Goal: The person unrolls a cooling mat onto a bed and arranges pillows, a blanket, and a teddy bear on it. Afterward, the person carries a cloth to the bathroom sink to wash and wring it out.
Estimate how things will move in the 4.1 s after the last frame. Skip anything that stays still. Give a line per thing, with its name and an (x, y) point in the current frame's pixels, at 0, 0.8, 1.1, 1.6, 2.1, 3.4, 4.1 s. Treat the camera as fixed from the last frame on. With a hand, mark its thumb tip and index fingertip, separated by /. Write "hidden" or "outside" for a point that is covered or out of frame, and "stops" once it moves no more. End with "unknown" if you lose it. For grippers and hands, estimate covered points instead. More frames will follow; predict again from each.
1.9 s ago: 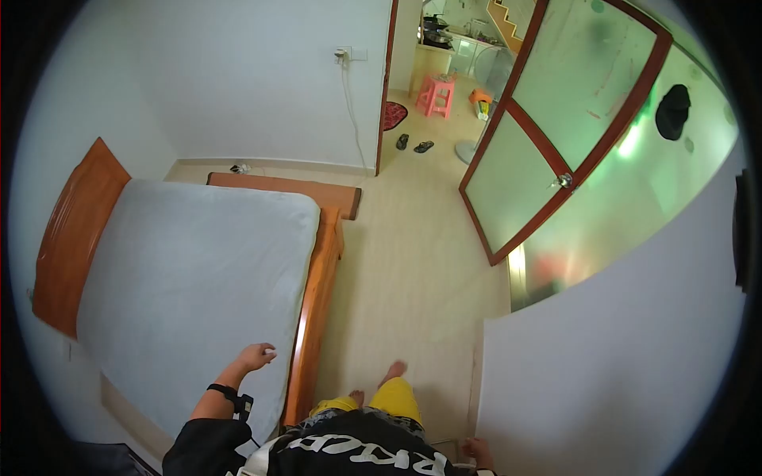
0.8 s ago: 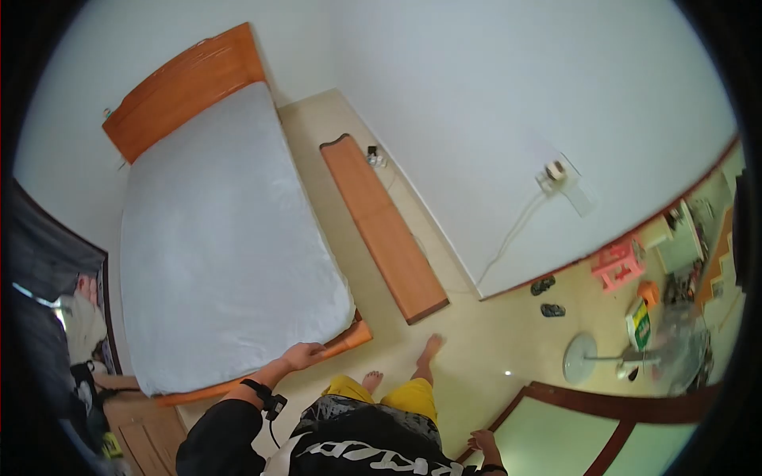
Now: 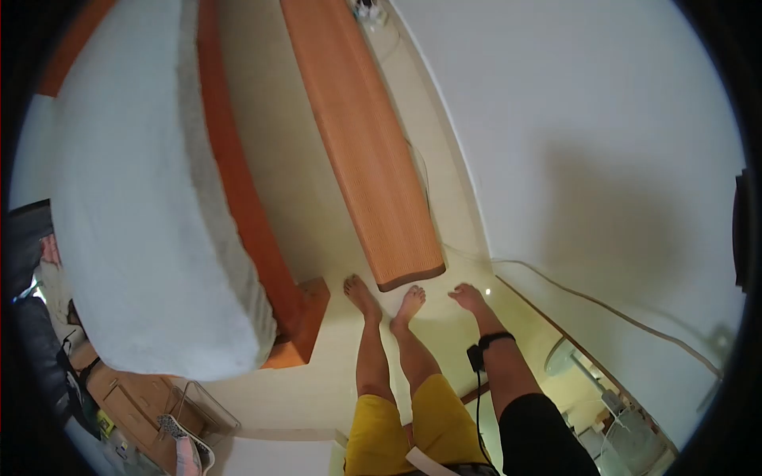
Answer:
orange bamboo cooling mat: (360, 125) (366, 146) (352, 129) (290, 51) hidden outside hidden
left hand: (359, 278)/(358, 274) (358, 272)/(357, 272) (369, 272)/(357, 269) (192, 415)/(193, 398) (63, 213)/(72, 205) (171, 19)/(162, 24) unknown
right hand: (447, 292)/(454, 289) (418, 243)/(426, 238) (412, 257)/(420, 247) (490, 313)/(506, 291) (629, 214)/(625, 214) unknown

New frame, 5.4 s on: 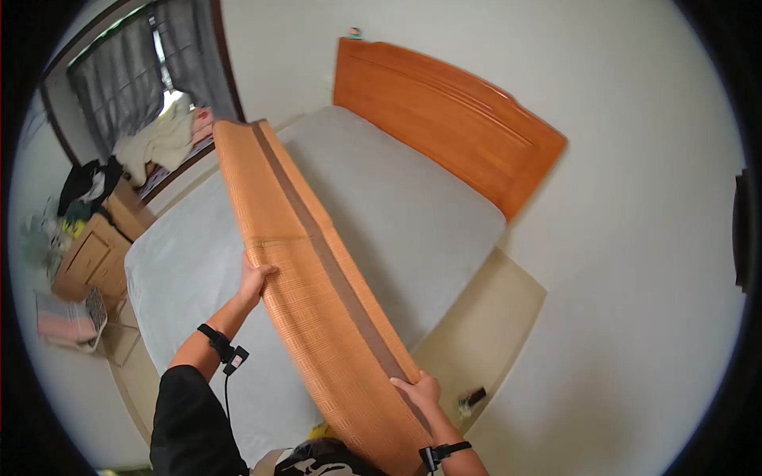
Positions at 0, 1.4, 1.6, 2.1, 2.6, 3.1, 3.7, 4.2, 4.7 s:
orange bamboo cooling mat: (307, 268) (220, 316) (200, 327) (197, 341) (190, 343) (184, 351) (190, 340) (238, 310) (247, 298)
left hand: (273, 268)/(261, 248) (251, 402)/(243, 398) (233, 408)/(226, 405) (246, 400)/(235, 398) (214, 421)/(213, 420) (207, 439)/(203, 439) (254, 402)/(252, 400) (305, 365)/(298, 367) (366, 318)/(353, 313)
right hand: (392, 379)/(409, 375) (294, 385)/(296, 374) (266, 391)/(269, 381) (258, 402)/(257, 395) (256, 404)/(257, 399) (220, 430)/(219, 418) (271, 383)/(270, 379) (356, 316)/(353, 311) (339, 314)/(345, 301)

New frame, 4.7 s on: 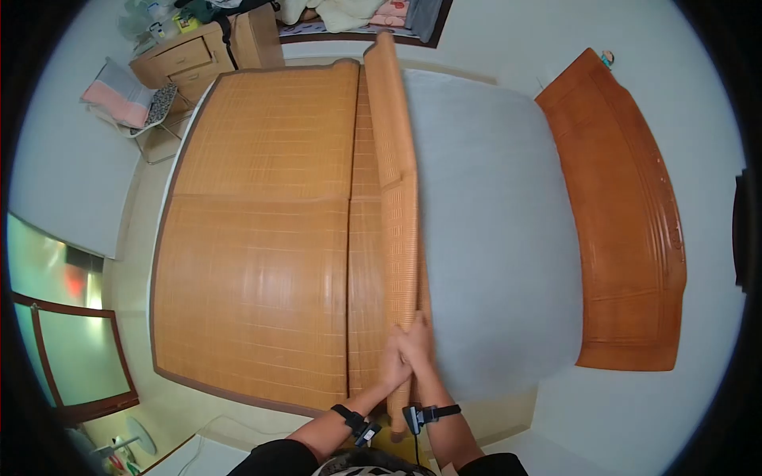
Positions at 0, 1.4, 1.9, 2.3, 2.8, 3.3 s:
orange bamboo cooling mat: (310, 220) (470, 223) (524, 230) (526, 227) (367, 200) (367, 200)
left hand: (418, 352)/(409, 334) (438, 372)/(422, 346) (441, 374)/(426, 351) (445, 374)/(430, 355) (354, 432)/(342, 423) outside
right hand: (395, 323)/(411, 313) (510, 332)/(521, 308) (599, 306)/(601, 297) (603, 314)/(611, 301) (508, 391)/(508, 389) (419, 387)/(423, 388)

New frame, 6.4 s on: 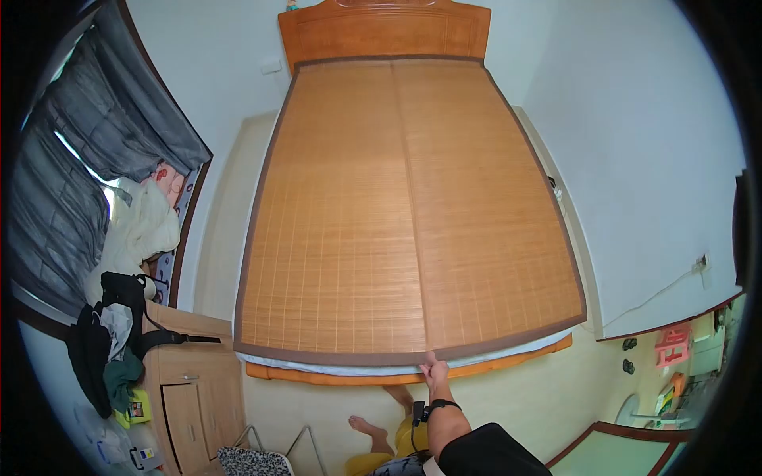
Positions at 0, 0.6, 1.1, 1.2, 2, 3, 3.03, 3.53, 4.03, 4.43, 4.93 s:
pink and grey pillow: outside outside outside outside outside (214, 469) (219, 470) (204, 406) (292, 241) (316, 271) (344, 224)
left hand: outside/(297, 474) outside/(291, 475) (281, 475)/outside outside outside outside outside outside outside outside outside
right hand: (430, 351)/(429, 350) (429, 362)/(429, 363) (430, 366)/(423, 375) (420, 367)/(414, 376) (291, 364)/(295, 366) outside/(175, 467) outside/(178, 464) (176, 391)/(173, 382) (353, 243)/(355, 213) (345, 312)/(347, 284) (350, 276)/(343, 266)

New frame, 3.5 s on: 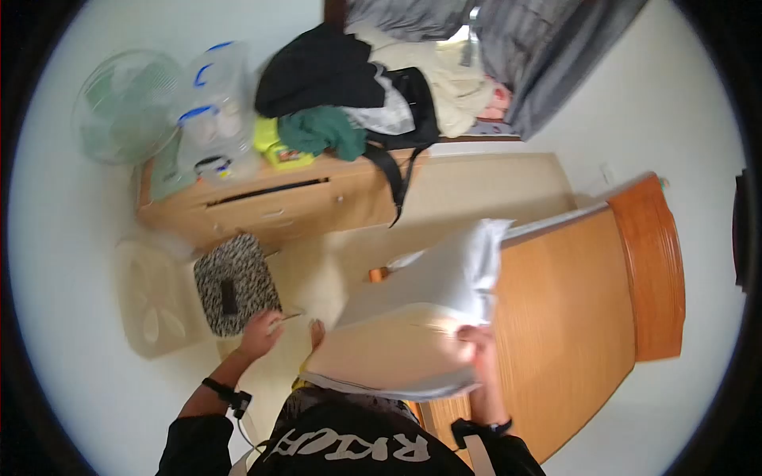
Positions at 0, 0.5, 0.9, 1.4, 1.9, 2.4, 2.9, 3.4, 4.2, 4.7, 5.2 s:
pink and grey pillow: (411, 321) (535, 316) (499, 322) (528, 322) stops
black smartphone: (229, 296) (229, 296) (229, 296) (229, 296) (233, 331) (190, 247) (541, 307) (514, 461) outside hidden hidden
left hand: (284, 326)/(280, 317) (249, 310)/(243, 313) (239, 322)/(233, 315) (236, 312)/(219, 304) (233, 339)/(227, 346) (171, 273)/(167, 268) (529, 357)/(530, 293) (330, 286)/(330, 274) (391, 358)/(390, 354) (390, 417)/(387, 409) (459, 439)/(455, 434)
right hand: (462, 332)/(461, 317) (559, 385)/(572, 375) (484, 367)/(503, 361) (502, 352)/(507, 343) (415, 359)/(419, 350) (386, 327)/(385, 315) (569, 318)/(541, 283) (528, 475)/(534, 446) outside unknown

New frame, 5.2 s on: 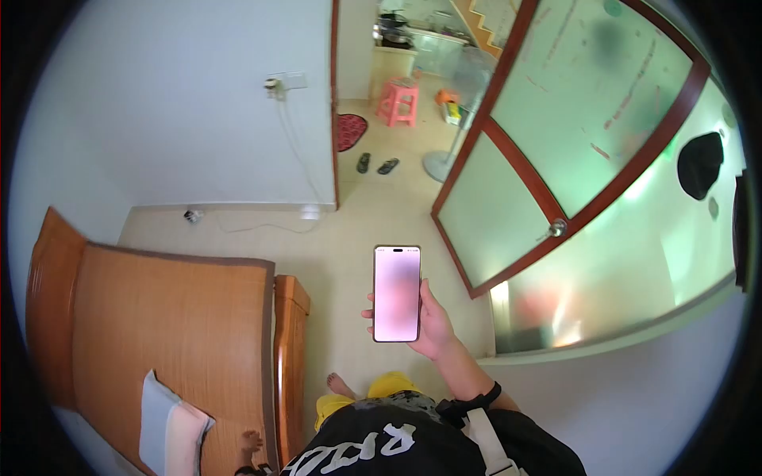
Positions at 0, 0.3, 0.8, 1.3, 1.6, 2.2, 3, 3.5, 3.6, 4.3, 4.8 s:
black smartphone: (396, 294) (449, 253) (494, 188) (504, 180) (501, 177) (497, 175) (502, 176) (501, 176) (501, 177) (499, 182) (457, 190)
left hand: (254, 428)/(257, 433) (224, 335)/(245, 359) (241, 305)/(262, 328) (262, 265)/(279, 289) (253, 276)/(270, 299) (256, 285)/(278, 306) (255, 283)/(273, 307) (258, 287)/(275, 310) (258, 288)/(275, 310) (255, 294)/(274, 315) (268, 365)/(293, 374)
right hand: (426, 276)/(384, 277) (476, 243)/(440, 235) (511, 188)/(490, 177) (516, 181)/(501, 172) (514, 178)/(499, 170) (507, 177)/(496, 169) (506, 184)/(504, 169) (514, 178)/(501, 169) (514, 178)/(502, 170) (498, 182)/(497, 178) (469, 182)/(455, 184)

